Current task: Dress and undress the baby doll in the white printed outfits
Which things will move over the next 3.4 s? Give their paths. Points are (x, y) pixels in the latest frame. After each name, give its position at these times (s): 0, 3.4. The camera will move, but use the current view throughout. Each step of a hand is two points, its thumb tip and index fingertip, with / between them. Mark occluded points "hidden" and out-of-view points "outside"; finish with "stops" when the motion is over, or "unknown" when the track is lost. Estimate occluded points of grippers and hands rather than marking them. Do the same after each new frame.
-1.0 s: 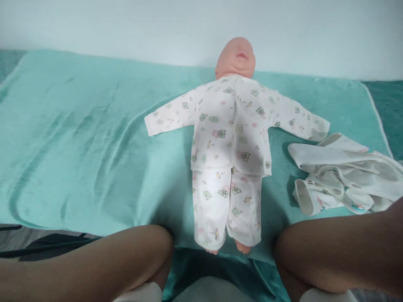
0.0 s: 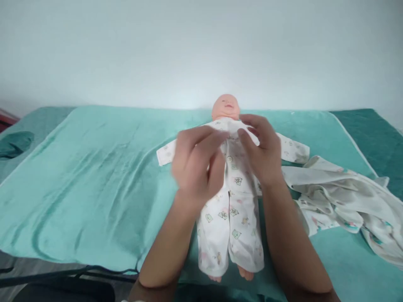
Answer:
left hand: (222, 145)/(225, 131) (231, 164)/(230, 162)
right hand: (243, 132)/(241, 119) (244, 144)/(244, 149)

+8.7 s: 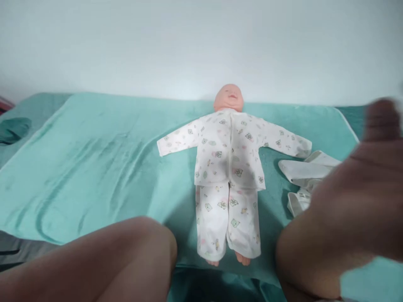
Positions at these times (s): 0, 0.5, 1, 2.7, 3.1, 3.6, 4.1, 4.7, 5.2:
baby doll: (229, 159) (229, 159) (229, 159) hidden (226, 162) (239, 154) (231, 160) (237, 161) (228, 159)
white printed baby shirt: (229, 149) (227, 149) (238, 149) (200, 155) (199, 155) (206, 153) (203, 156) (265, 149) (264, 150)

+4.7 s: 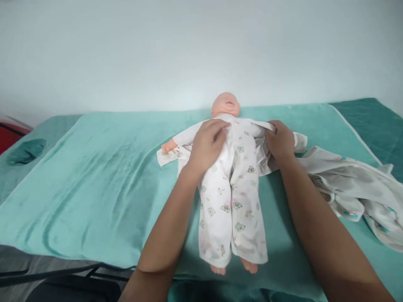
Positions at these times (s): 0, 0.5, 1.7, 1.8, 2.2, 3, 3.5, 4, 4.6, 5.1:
baby doll: (229, 161) (224, 162) (213, 158) (213, 159) (217, 165) stops
white printed baby shirt: (263, 149) (266, 149) (259, 150) (261, 151) (269, 157) stops
white printed baby pants: (231, 199) (231, 199) (231, 199) (231, 199) (231, 199) (221, 205) (221, 202) (220, 205) (222, 212) (222, 219)
left hand: (221, 131)/(230, 126) (256, 135)/(259, 134) (233, 122)/(237, 118) (235, 124)/(238, 118) (243, 132)/(245, 125) (222, 133)/(214, 136) (214, 144)/(206, 145) (198, 170)/(192, 163) (200, 186)/(192, 183) (209, 203)/(196, 188)
right hand: (269, 130)/(267, 122) (267, 128)/(263, 127) (282, 125)/(279, 125) (281, 125)/(280, 122) (287, 122)/(286, 112) (212, 148)/(215, 131) (237, 159)/(246, 163) (236, 184)/(239, 170) (241, 183)/(249, 186) (235, 193)/(242, 185)

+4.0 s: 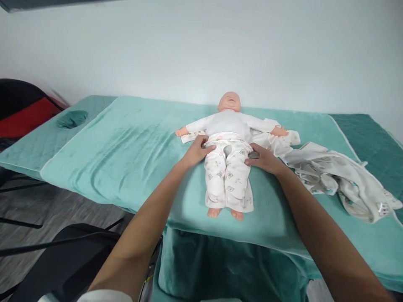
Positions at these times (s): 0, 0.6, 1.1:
white printed baby pants: (228, 174) (228, 178) (229, 182)
left hand: (214, 146)/(209, 142) (215, 156)/(209, 154) (221, 168)/(211, 158)
right hand: (242, 160)/(245, 152) (246, 160)/(252, 162) (241, 163)/(247, 160)

